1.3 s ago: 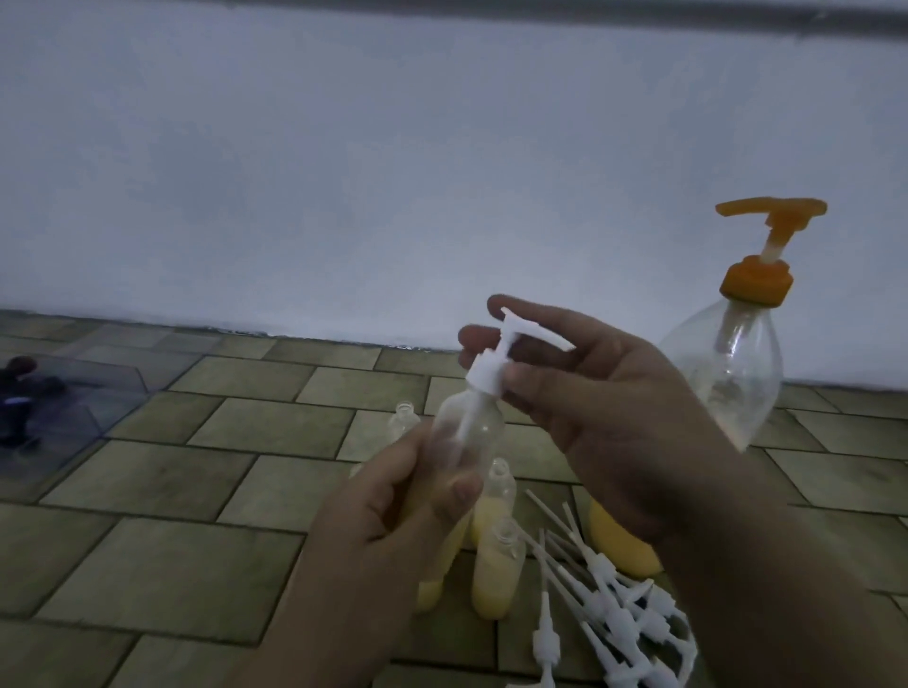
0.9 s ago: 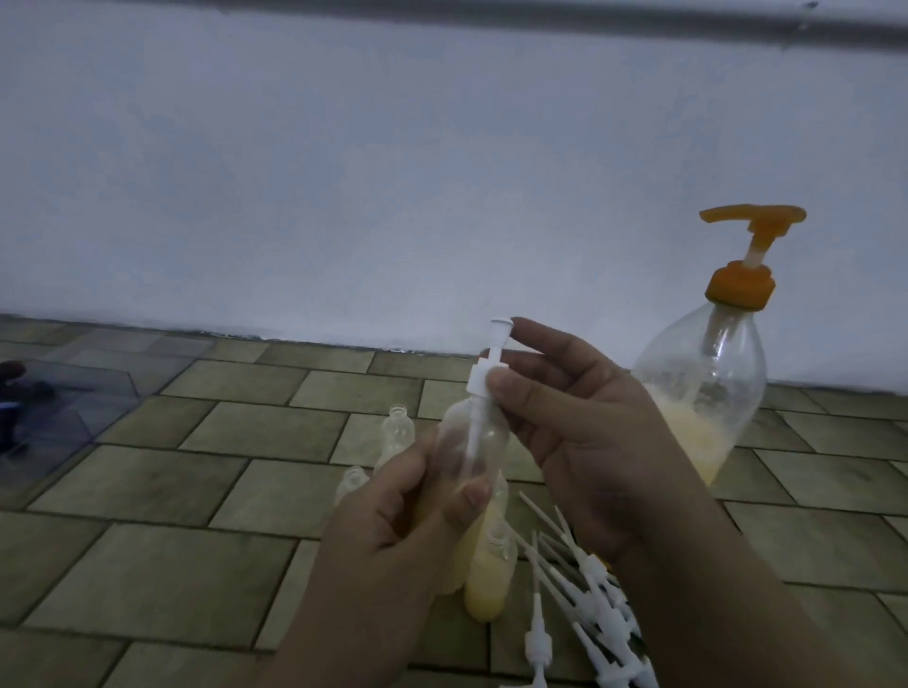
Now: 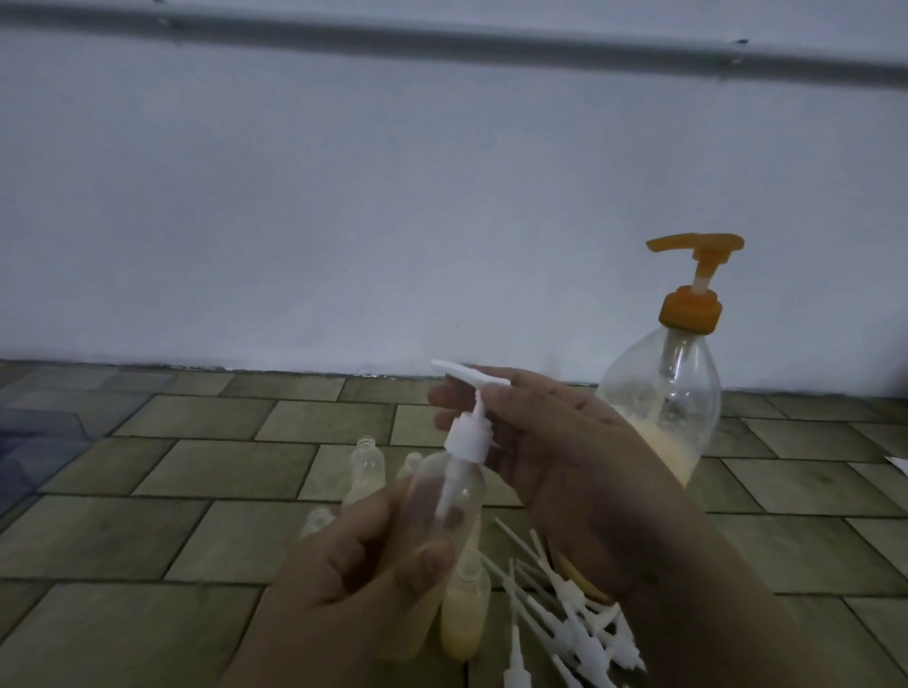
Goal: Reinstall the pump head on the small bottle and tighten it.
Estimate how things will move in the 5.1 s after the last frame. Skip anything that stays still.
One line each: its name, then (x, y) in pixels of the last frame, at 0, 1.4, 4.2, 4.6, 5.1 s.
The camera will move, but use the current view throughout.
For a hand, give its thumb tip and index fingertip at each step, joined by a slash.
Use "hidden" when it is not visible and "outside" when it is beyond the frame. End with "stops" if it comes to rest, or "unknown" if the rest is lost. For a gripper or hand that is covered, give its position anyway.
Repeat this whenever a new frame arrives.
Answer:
small clear bottle of yellow liquid: (428, 546) hidden (299, 646) stops
white pump head: (470, 437) hidden (284, 586) stops

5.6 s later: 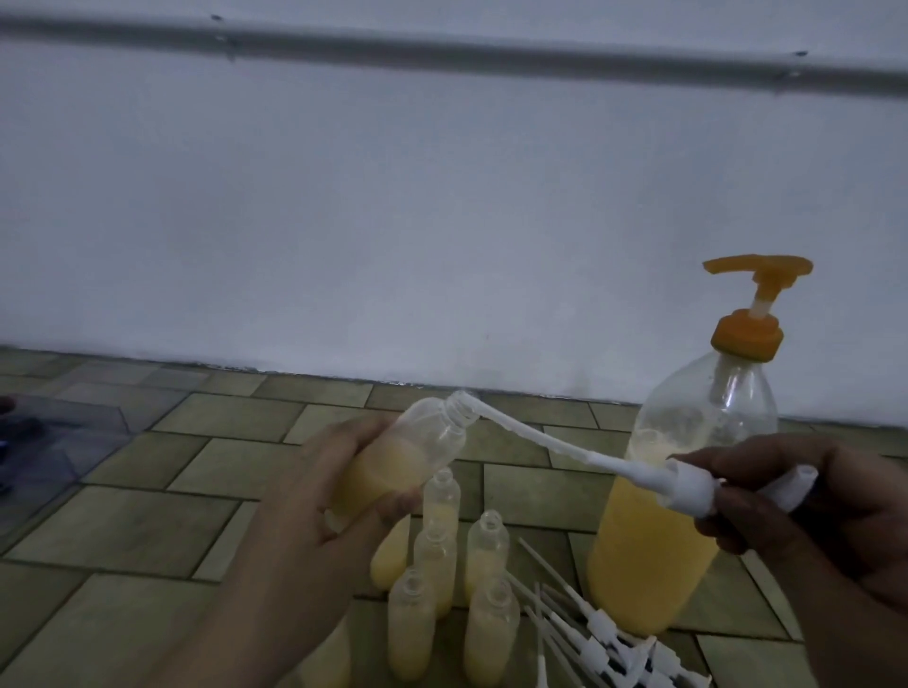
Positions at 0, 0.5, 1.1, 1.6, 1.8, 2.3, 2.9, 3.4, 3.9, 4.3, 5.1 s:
small clear bottle of yellow liquid: (397, 461) (481, 466) (449, 492) (417, 468) (424, 463) (417, 464) (296, 551) (333, 573) stops
white pump head: (688, 488) (546, 378) (487, 392) (464, 378) (502, 421) (473, 409) (294, 540) (311, 538) stops
small clear bottle of yellow liquid: (395, 475) (395, 475) (395, 475) (395, 475) (395, 475) (395, 475) (395, 475) (395, 475) (395, 475) (398, 477) (300, 391)
white pump head: (542, 675) (542, 675) (542, 675) (542, 675) (542, 675) (542, 675) (542, 675) outside outside outside (664, 395)
left hand: (423, 503)/(415, 418) (491, 523)/(492, 427) (445, 489)/(480, 444) (433, 458)/(446, 422) (441, 470)/(445, 427) (458, 471)/(421, 406) (315, 568)/(319, 537) (290, 584)/(312, 541) (358, 501)/(371, 473) (401, 509)/(410, 486) (315, 412)/(312, 342)
right hand: (771, 527)/(693, 461) (548, 328)/(519, 351) (482, 370)/(470, 336) (462, 355)/(465, 322) (444, 375)/(454, 353) (445, 368)/(462, 355) outside (517, 676)/outside outside/(562, 678) outside/(612, 679) (637, 410)/(644, 374)

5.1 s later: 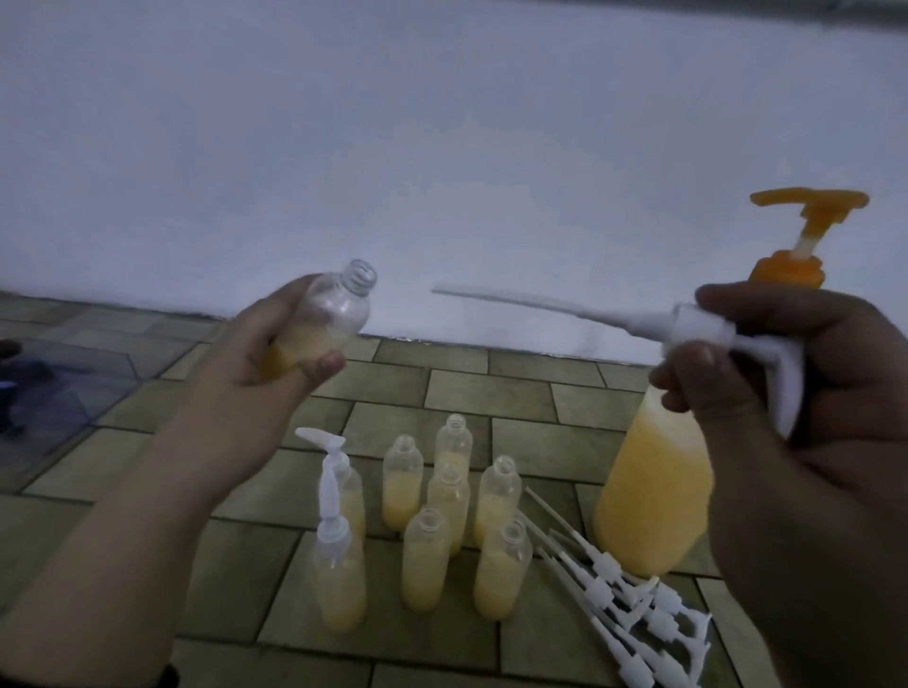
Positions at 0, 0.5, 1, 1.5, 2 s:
small clear bottle of yellow liquid: (318, 326) (415, 375) (456, 397) (469, 422) (468, 431)
white pump head: (698, 333) (562, 325) (506, 296) (494, 293) (499, 298)
left hand: (333, 348)/(331, 274) (444, 403)/(458, 314) (485, 382)/(500, 364) (470, 393)/(516, 390) (472, 402)/(517, 393)
right hand: (691, 329)/(696, 295) (534, 337)/(537, 299) (459, 293)/(501, 297) (517, 274)/(492, 291) (481, 291)/(506, 300)

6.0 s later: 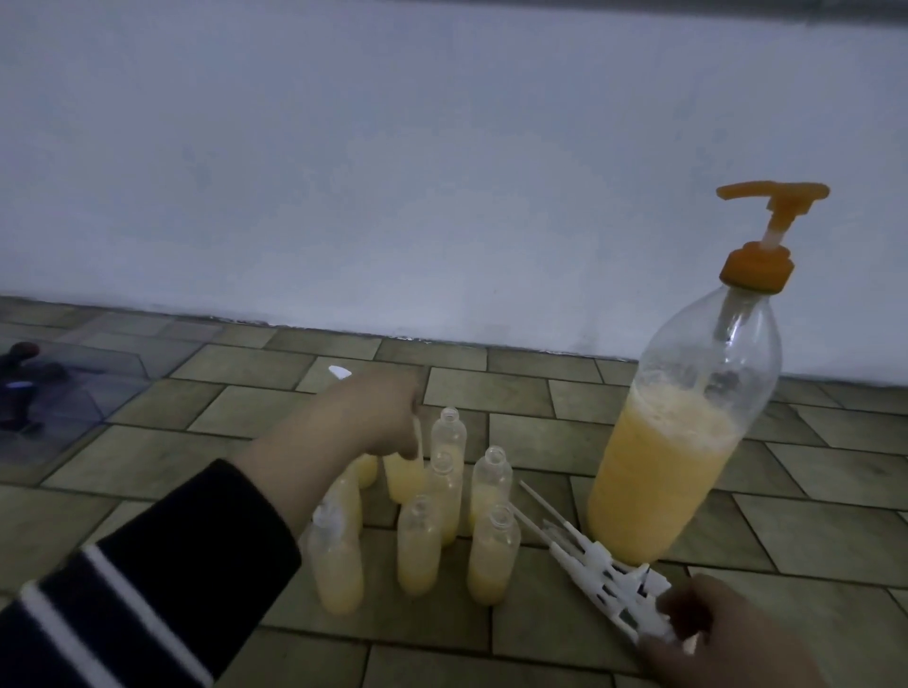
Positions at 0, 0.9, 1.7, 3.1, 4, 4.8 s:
small clear bottle of yellow liquid: (404, 461) (420, 382) (459, 396) (461, 442) (408, 349) (405, 446)
white pump head: (667, 638) (661, 349) (546, 294) (482, 321) (428, 248) (414, 397)
left hand: (413, 452)/(409, 422) (454, 376)/(437, 316) (503, 389)/(499, 331) (449, 328)/(482, 392) (434, 270)/(437, 302) (422, 412)/(432, 423)
right hand: outside/(693, 668) (675, 359)/(660, 307) (536, 303)/(511, 271) (476, 307)/(487, 324) (518, 288)/(523, 265) (649, 540)/(652, 506)

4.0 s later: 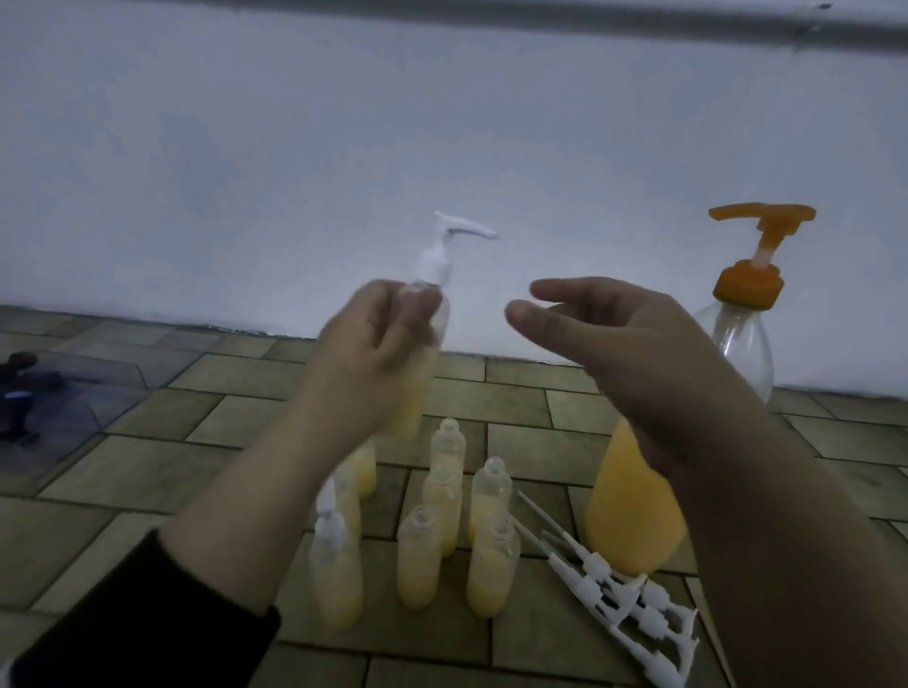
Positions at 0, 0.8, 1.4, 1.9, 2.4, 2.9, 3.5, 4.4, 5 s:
small clear bottle of yellow liquid: (411, 362) (407, 457) (394, 489) (391, 480) stops
white pump head: (433, 265) (416, 408) (409, 425) (392, 444) stops
small clear bottle of yellow liquid: (417, 559) (417, 559) (417, 559) (417, 559) (420, 546) (442, 505) (449, 508) (494, 527) (489, 506)
white pump head: (660, 668) (660, 668) (657, 671) (655, 673) (697, 651) (651, 523) (680, 479) (527, 394) (525, 378)
left hand: (438, 286)/(439, 316) (422, 423)/(432, 433) (401, 436)/(401, 423) (465, 541)/(430, 451) (443, 541)/(409, 498) (474, 510)/(453, 452) (484, 537)/(463, 447) (552, 539)/(544, 466) (531, 504)/(541, 433)
right hand: (520, 305)/(523, 281) (647, 550)/(650, 516) (582, 605)/(570, 566) (635, 655)/(615, 608) outside/(686, 684) (654, 541)/(630, 486) (677, 495)/(643, 453) (545, 378)/(502, 364) (522, 387)/(512, 369)

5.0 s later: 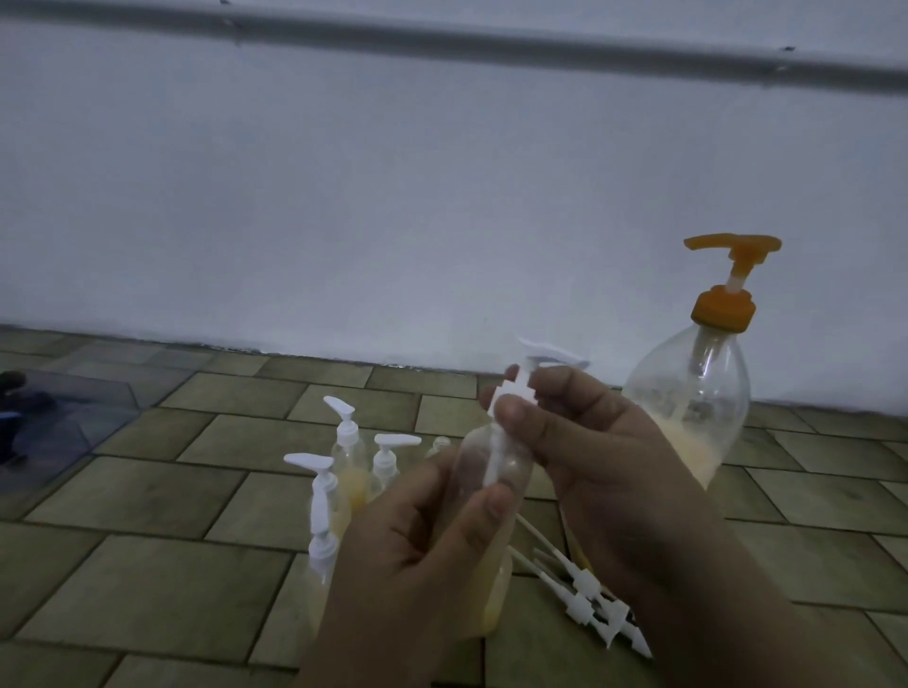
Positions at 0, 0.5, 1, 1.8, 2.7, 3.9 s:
small clear bottle of yellow liquid: (480, 525) (486, 539) (459, 547) (405, 557) (398, 566) (398, 566)
white pump head: (512, 401) (520, 432) (490, 447) (408, 523) stops
small clear bottle of yellow liquid: (497, 596) (497, 596) (497, 596) (497, 596) (497, 596) (477, 597)
left hand: (518, 522)/(528, 454) (536, 547)/(531, 468) (481, 529)/(498, 493) (419, 554)/(401, 500) (520, 629)/(466, 535) (514, 604)/(483, 563)
right hand: (510, 411)/(501, 392) (516, 444)/(509, 417) (496, 451)/(472, 419) (638, 565)/(638, 554) outside/(597, 677) (606, 638)/(608, 643)

